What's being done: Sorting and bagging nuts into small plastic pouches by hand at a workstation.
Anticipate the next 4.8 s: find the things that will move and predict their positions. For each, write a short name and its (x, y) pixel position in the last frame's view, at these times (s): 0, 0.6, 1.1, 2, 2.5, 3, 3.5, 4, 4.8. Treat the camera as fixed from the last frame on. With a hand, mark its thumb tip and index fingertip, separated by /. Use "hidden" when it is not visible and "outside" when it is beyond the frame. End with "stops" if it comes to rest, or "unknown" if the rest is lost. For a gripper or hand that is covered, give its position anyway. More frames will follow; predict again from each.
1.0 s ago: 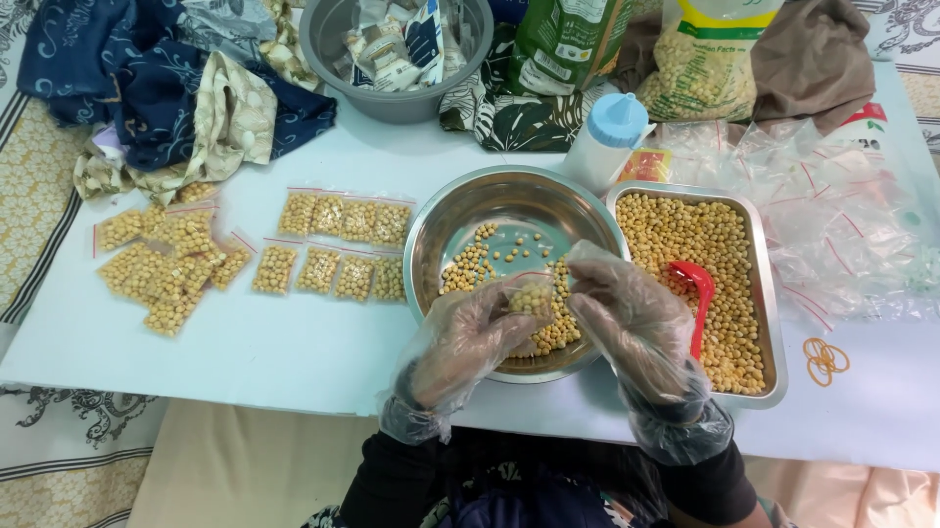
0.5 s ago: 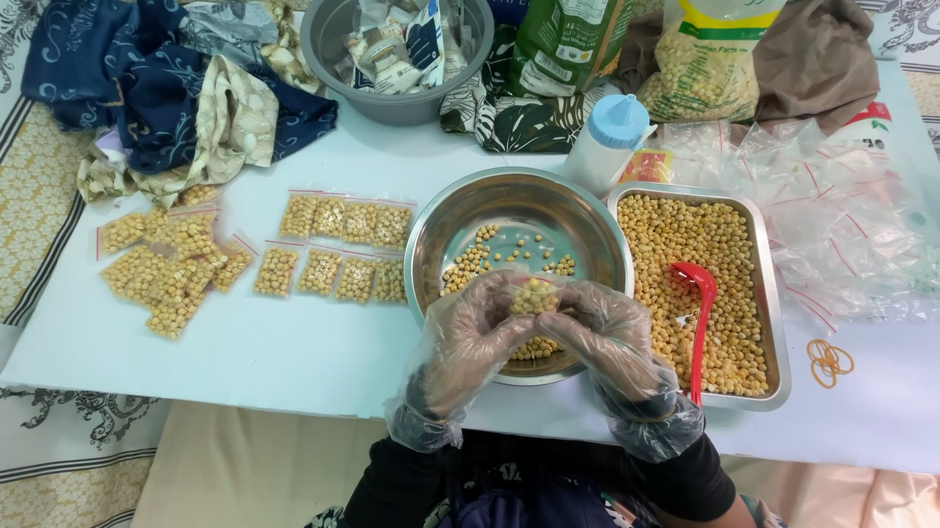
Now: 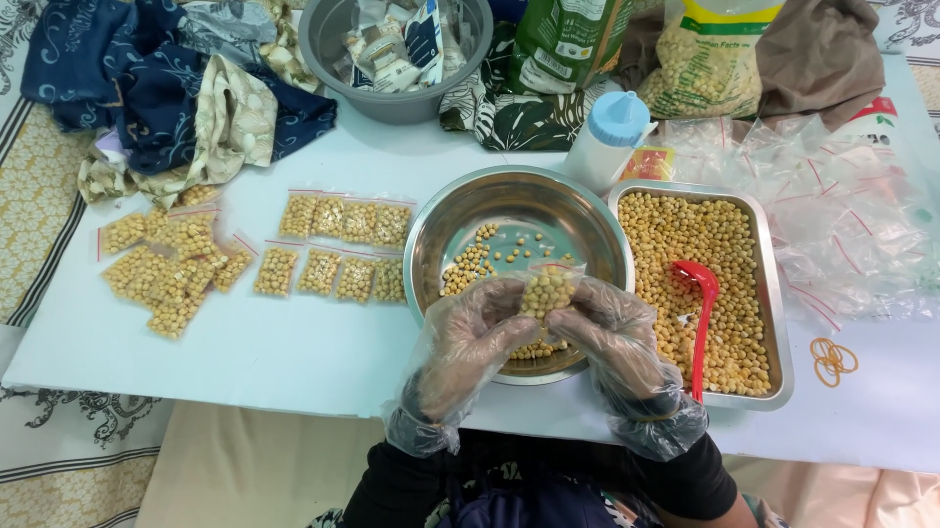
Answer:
small clear zip pouch of nuts: (546, 290) (533, 296) (527, 300) (530, 301) (532, 312) (536, 320) (543, 324) (545, 326) (542, 318)
left hand: (552, 321)/(539, 282) (559, 308)/(540, 285) (548, 303)/(536, 291) (530, 308)/(526, 321) (526, 306)/(516, 325) (523, 304)/(519, 328) (534, 315)/(530, 328) (524, 313)/(522, 325) (539, 336)/(531, 294)
right hand: (530, 319)/(537, 284) (524, 309)/(529, 286) (523, 317)/(530, 298) (540, 307)/(542, 301) (540, 324)/(544, 317) (544, 322)/(545, 306) (559, 315)/(561, 301) (564, 321)/(571, 319) (584, 299)/(548, 285)

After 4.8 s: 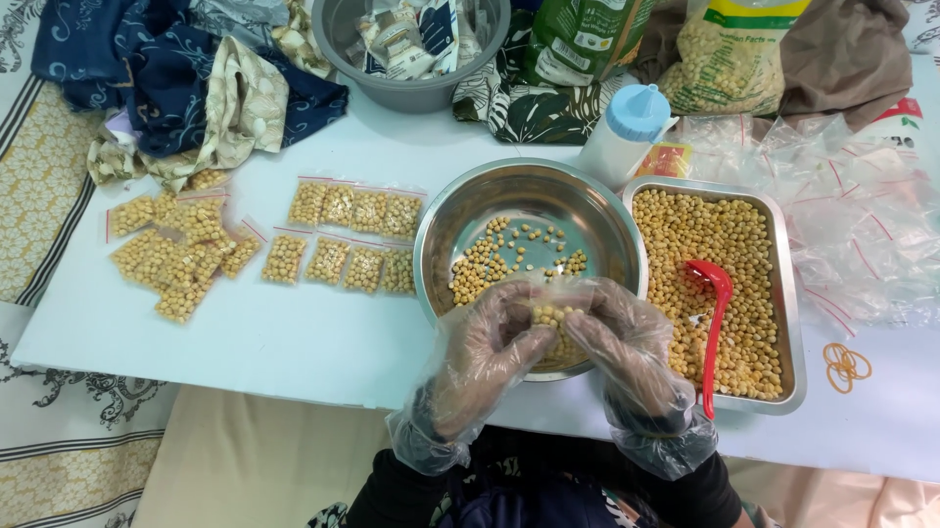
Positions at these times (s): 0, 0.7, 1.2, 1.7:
small clear zip pouch of nuts: (554, 317) (558, 316) (552, 308) (481, 307)
left hand: (551, 335)/(544, 293) (558, 343)/(540, 276) (554, 333)/(529, 278) (487, 334)/(467, 286)
right hand: (597, 299)/(561, 284) (577, 311)/(528, 298) (539, 321)/(523, 289) (495, 319)/(498, 283)

